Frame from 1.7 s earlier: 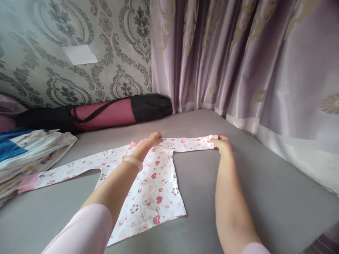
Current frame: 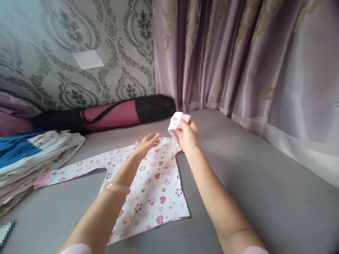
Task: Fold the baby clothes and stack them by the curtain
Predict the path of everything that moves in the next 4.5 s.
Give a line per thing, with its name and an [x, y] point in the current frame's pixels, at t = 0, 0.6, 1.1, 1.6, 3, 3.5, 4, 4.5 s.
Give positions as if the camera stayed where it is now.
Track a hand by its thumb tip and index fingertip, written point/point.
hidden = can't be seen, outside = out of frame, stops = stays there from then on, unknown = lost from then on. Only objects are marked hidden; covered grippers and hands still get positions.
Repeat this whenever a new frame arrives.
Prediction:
left hand: [158, 135]/[159, 136] [137, 153]/[134, 151] [128, 148]/[122, 145] [129, 154]/[131, 148] [121, 154]/[125, 151] [133, 151]/[137, 144] [141, 152]/[133, 147] [135, 152]/[127, 148]
right hand: [175, 122]/[177, 115] [185, 125]/[180, 127] [176, 135]/[174, 135] [168, 141]/[164, 140] [159, 146]/[165, 138] [148, 150]/[152, 140] [152, 151]/[161, 141] [158, 146]/[163, 138]

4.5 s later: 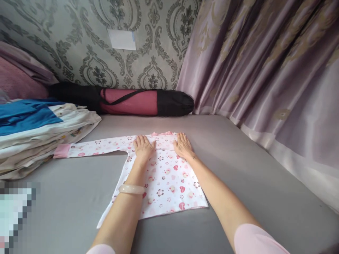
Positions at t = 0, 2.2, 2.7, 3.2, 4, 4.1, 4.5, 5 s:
left hand: [153, 142]/[144, 137] [70, 140]/[68, 135] [69, 129]/[58, 128] unknown
right hand: [175, 141]/[179, 134] [132, 145]/[137, 136] [132, 146]/[136, 136] [166, 132]/[161, 131] [180, 138]/[180, 137] [182, 139]/[181, 139] [185, 141]/[185, 135] [186, 141]/[182, 140]

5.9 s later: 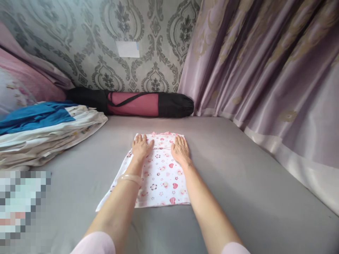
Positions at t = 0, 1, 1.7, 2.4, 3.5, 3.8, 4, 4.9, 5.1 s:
left hand: [152, 140]/[145, 136] [151, 141]/[151, 135] [146, 170]/[149, 156] [132, 187]/[137, 171] [120, 188]/[126, 179] stops
right hand: [173, 144]/[176, 137] [167, 140]/[166, 134] [174, 160]/[179, 149] [186, 193]/[181, 176] [162, 138]/[166, 132] [147, 138]/[151, 132] [147, 138]/[152, 133] [160, 135]/[164, 129] [169, 139]/[173, 133]

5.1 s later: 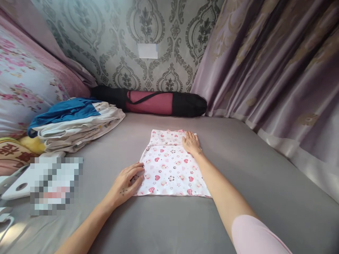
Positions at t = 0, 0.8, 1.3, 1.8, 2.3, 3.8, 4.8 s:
white baby shirt with pink print: [172, 164] [175, 165] [175, 165] [175, 163] [179, 180] [177, 158] [174, 158]
left hand: [143, 177]/[145, 171] [151, 196]/[155, 190] [153, 192]/[153, 189] [135, 186]/[147, 182] [126, 217]/[146, 213] [148, 157]/[155, 146] [171, 155]/[170, 147]
right hand: [184, 137]/[187, 132] [214, 203]/[205, 196] [220, 199]/[202, 193] [217, 191]/[205, 189] [238, 215]/[222, 216] [205, 147]/[203, 145] [175, 156]/[174, 145]

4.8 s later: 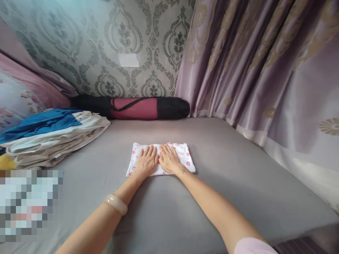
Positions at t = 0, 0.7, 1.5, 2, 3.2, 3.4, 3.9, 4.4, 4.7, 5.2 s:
left hand: [157, 157]/[157, 149] [150, 159]/[148, 151] [143, 167]/[142, 157] [142, 167]/[141, 157] [122, 155]/[129, 159] [124, 155]/[130, 159] [155, 155]/[157, 148] [151, 157]/[148, 148] [150, 153]/[148, 149] [146, 152]/[146, 148]
right hand: [161, 157]/[160, 147] [172, 153]/[172, 145] [175, 154]/[174, 146] [154, 153]/[156, 145] [130, 156]/[131, 148] [137, 153]/[135, 146] [162, 156]/[162, 146] [172, 154]/[173, 145] [175, 152]/[174, 146] [179, 147]/[178, 144]

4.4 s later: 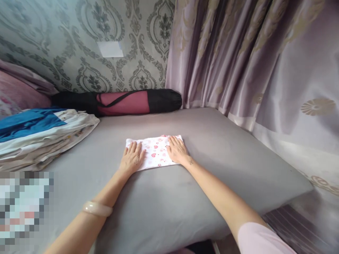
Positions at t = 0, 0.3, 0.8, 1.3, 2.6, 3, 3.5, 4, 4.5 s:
left hand: [145, 151]/[142, 143] [143, 148]/[141, 144] [139, 147]/[140, 144] [134, 146]/[134, 143] [150, 156]/[153, 150] [154, 152]/[153, 146] [148, 152]/[146, 145] [143, 153]/[141, 147] [133, 152]/[134, 147]
right hand: [166, 147]/[167, 138] [169, 145]/[168, 139] [173, 139]/[171, 136] [177, 137]/[174, 138] [169, 151]/[162, 145] [158, 153]/[156, 144] [163, 150]/[163, 142] [172, 147]/[173, 141] [171, 147]/[172, 140]

